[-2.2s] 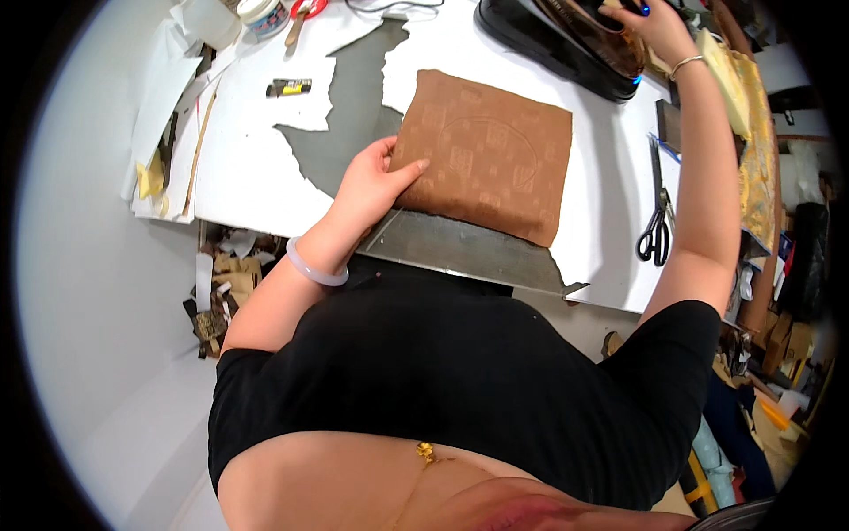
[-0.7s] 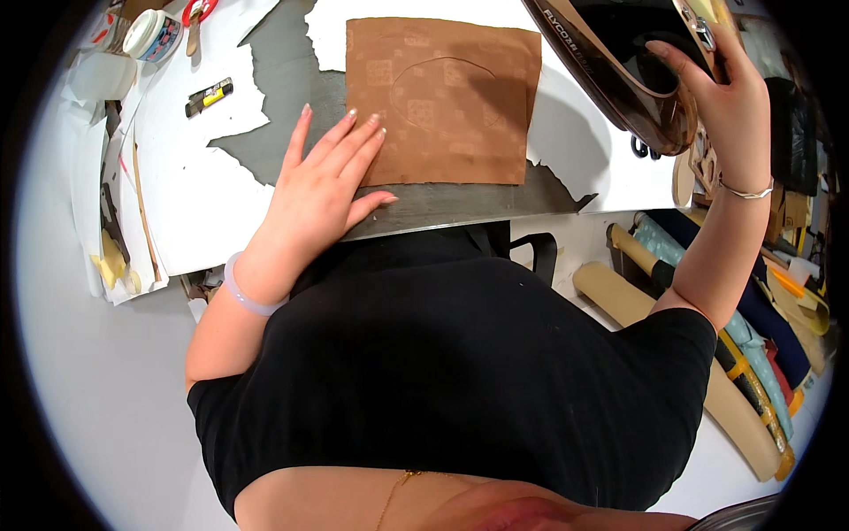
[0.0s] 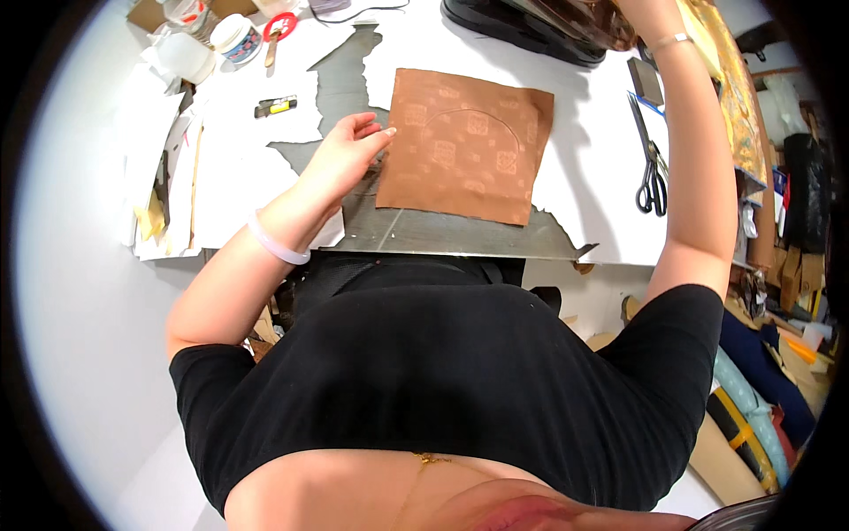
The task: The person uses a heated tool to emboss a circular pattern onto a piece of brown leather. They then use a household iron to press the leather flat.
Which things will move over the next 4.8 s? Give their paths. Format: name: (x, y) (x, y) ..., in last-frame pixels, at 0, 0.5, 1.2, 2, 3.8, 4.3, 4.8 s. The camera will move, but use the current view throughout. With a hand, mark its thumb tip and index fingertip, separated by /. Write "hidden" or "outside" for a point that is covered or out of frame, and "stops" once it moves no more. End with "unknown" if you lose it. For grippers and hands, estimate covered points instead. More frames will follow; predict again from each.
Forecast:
brown patterned leather piece: (466, 145) (466, 145) (459, 145) (460, 146) (490, 145) stops
black and bronze clothes iron: (581, 16) (545, 0) (552, 9) (552, 9) hidden (561, 20) (588, 60)
left hand: (393, 131)/(372, 119) (379, 131)/(367, 119) (402, 124)/(383, 119) (408, 134)/(384, 126) (430, 162)/(402, 114) (372, 183)/(370, 182) (358, 193)/(373, 177)
right hand: outside outside (508, 187)/(542, 154) (538, 179)/(549, 153) (630, 145)/(645, 129) outside unknown

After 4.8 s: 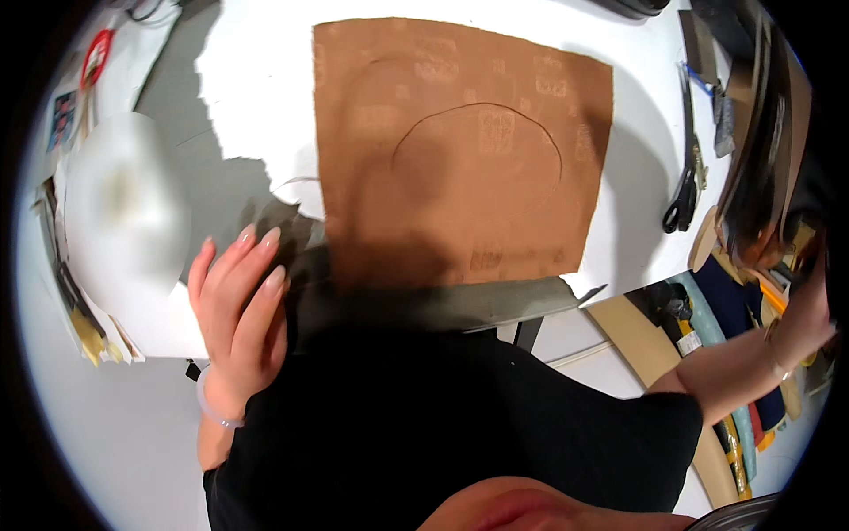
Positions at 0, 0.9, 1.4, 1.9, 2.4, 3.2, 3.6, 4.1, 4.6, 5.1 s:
black and bronze clothes iron: (661, 19) (685, 154) (680, 187) (627, 166) (583, 143) (488, 99) (465, 166) (444, 175) (427, 246) (409, 256)
left hand: (269, 287)/(278, 276) (421, 184)/(449, 162) (488, 122)/(497, 112) (183, 194)/(185, 180) (200, 300)/(196, 281) (189, 324)/(196, 307) (165, 328)/(150, 295) (164, 319)/(150, 287) (168, 322)/(183, 311) (164, 321)/(201, 327)

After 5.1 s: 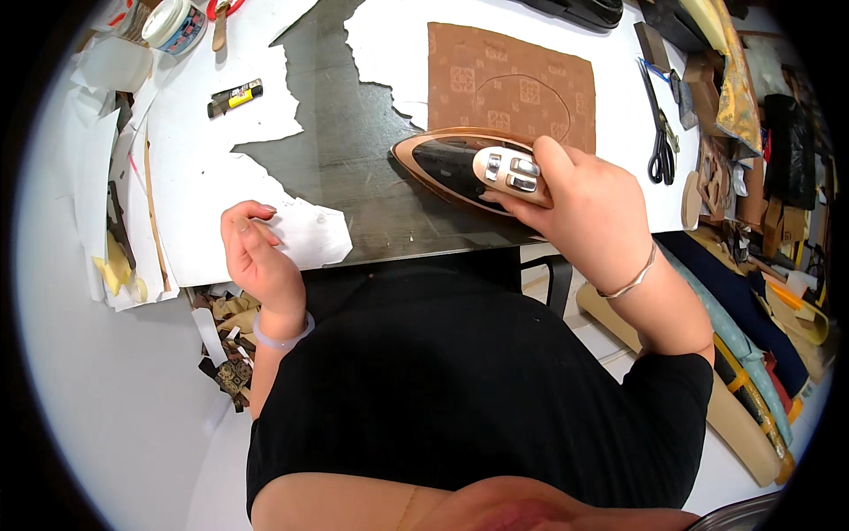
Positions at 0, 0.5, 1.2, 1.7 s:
black and bronze clothes iron: (478, 170) (541, 88) (489, 121) (556, 119)
left hand: (238, 219)/(269, 242) (227, 219)/(260, 212) (225, 224)/(257, 230) (223, 224)/(254, 225)
right hand: (501, 186)/(544, 161) (502, 29)/(545, 18) (504, 135)/(554, 114) (573, 119)/(615, 109)

